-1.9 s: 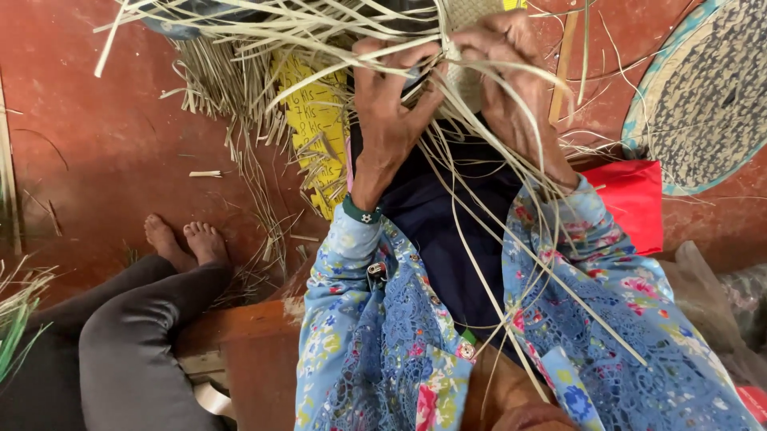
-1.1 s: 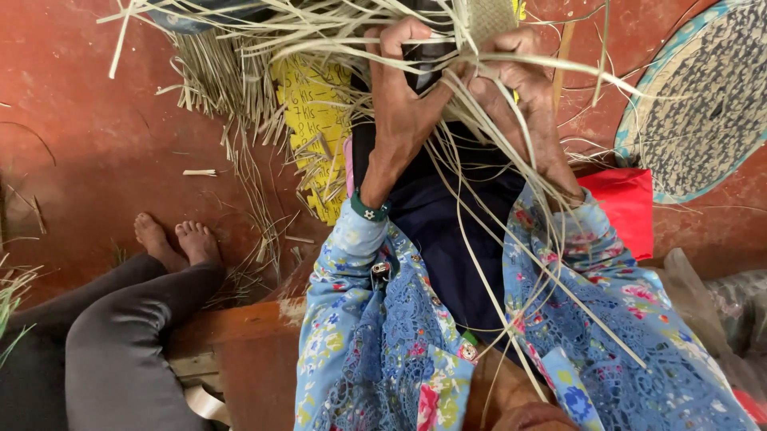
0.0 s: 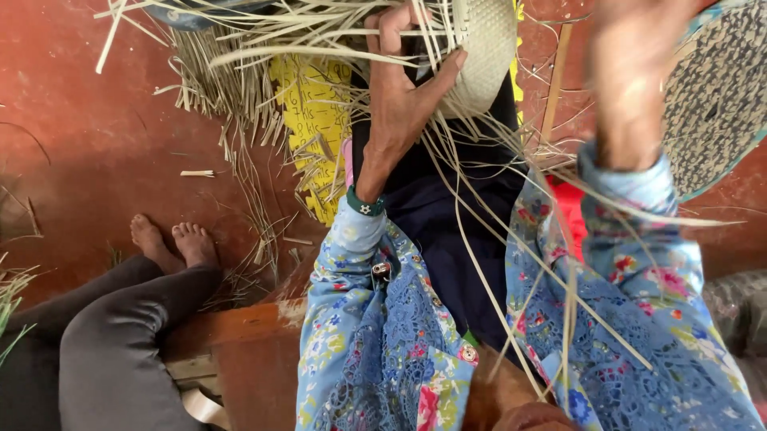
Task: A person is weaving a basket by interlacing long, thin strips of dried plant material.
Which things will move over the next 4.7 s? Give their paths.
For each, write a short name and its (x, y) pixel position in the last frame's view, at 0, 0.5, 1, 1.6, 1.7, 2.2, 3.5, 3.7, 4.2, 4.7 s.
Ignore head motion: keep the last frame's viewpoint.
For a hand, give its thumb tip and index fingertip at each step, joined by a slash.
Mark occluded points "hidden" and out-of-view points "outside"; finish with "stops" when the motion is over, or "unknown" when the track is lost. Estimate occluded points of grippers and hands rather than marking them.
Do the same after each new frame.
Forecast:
partly woven straw basket with loose strips: (470, 48) (465, 52) (464, 52) (464, 50) (462, 50) (459, 53) (473, 41) (474, 42) (469, 45) (458, 61)
left hand: (459, 57)/(426, 30) (460, 82)/(389, 73) (466, 77)/(421, 44) (451, 77)/(438, 94) (452, 79)/(454, 76) (443, 70)/(438, 59) (460, 42)/(417, 46) (455, 88)/(409, 92) (452, 79)/(444, 85) (404, 105)/(404, 105)
right hand: (694, 10)/outside (482, 53)/(466, 49) (473, 55)/(456, 41) (475, 53)/(466, 56) (473, 50)/(472, 40) (484, 25)/(480, 30) (475, 57)/(468, 50) (462, 55)/(478, 47) (456, 64)/(473, 50) (451, 57)/(463, 60)

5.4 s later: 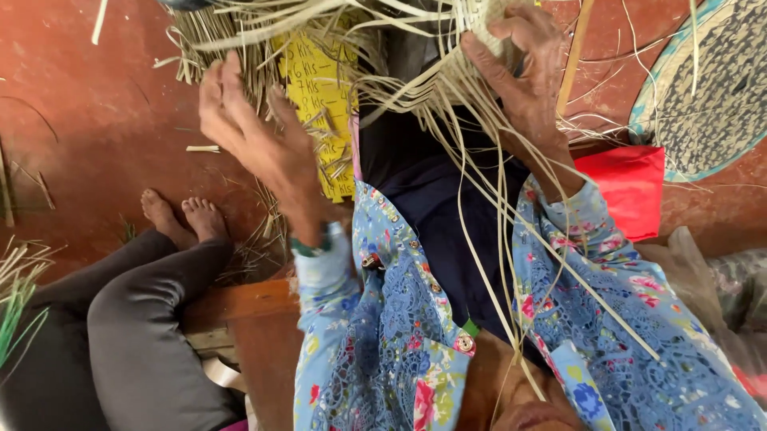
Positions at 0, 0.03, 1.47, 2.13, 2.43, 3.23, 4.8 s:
partly woven straw basket with loose strips: (461, 42) (460, 43) (477, 31) (476, 27) (479, 23) (475, 22) (483, 33)
left hand: (265, 85)/(230, 65) (302, 88)/(271, 65) (443, 76)/(436, 57) (446, 85)/(436, 85) (438, 81)/(427, 88) (461, 76)/(431, 84) (460, 73)/(431, 79)
right hand: (464, 44)/(494, 31) (464, 46)/(494, 32) (454, 70)/(447, 51) (460, 68)/(453, 67) (496, 72)/(494, 77) (456, 47)/(469, 19) (497, 30)/outside

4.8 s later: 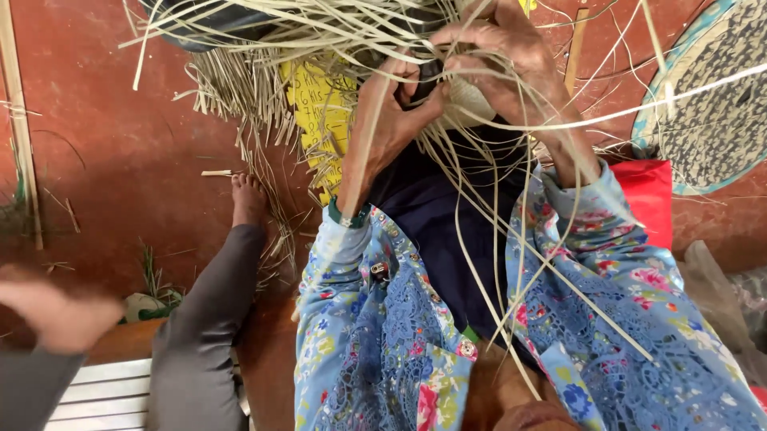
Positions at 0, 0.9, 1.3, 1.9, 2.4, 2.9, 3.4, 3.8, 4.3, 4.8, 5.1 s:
left hand: (443, 91)/(416, 97) (444, 90)/(413, 99) (444, 88)/(409, 103) (442, 89)/(422, 90) (452, 81)/(423, 84) (450, 82)/(414, 65) (454, 78)/(453, 49) (455, 81)/(439, 44) (454, 82)/(449, 51) (456, 77)/(440, 48) (451, 79)/(442, 48)
right hand: (473, 51)/(470, 17) (495, 102)/(496, 92) (444, 63)/(451, 51) (446, 67)/(450, 52) (512, 50)/(513, 37) (477, 54)/(459, 48) (498, 80)/(473, 37) (502, 54)/(483, 58) (486, 58)/(473, 55) (472, 71)/(472, 73) (463, 80)/(461, 82)

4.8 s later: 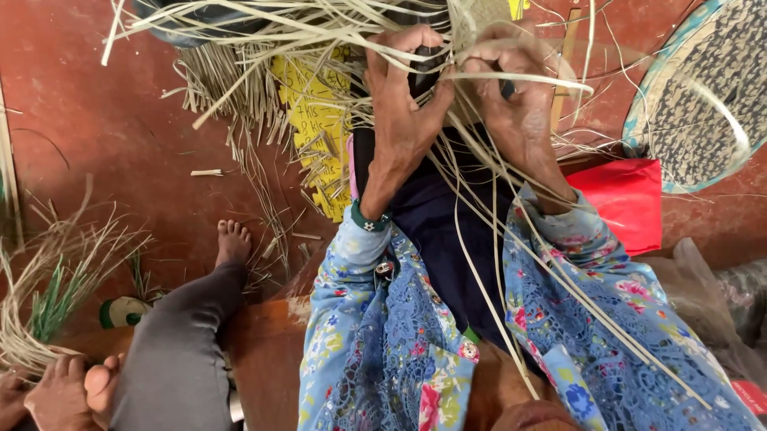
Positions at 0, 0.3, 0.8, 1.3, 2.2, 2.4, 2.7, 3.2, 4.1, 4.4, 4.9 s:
partly woven straw basket with loose strips: (463, 46) (462, 47) (469, 58) (464, 53) (464, 58) (465, 59) (459, 58) (471, 56) (465, 56) (475, 53) (482, 56)
left hand: (453, 73)/(437, 45) (448, 76)/(439, 45) (457, 67)/(437, 35) (456, 83)/(412, 69) (460, 87)/(458, 84) (457, 87)/(459, 84) (458, 88)/(420, 31) (454, 67)/(415, 21) (452, 73)/(424, 49) (455, 64)/(422, 34) (468, 65)/(429, 28)
right hand: (469, 68)/(469, 70) (461, 77)/(458, 79) (604, 97)/(610, 94) (476, 73)/(465, 63) (467, 69)/(444, 66) (466, 72)/(447, 67) (498, 104)/(477, 75) (526, 73)/(547, 33) (466, 68)/(469, 56) (442, 160)/(422, 143) (381, 165)/(370, 161)

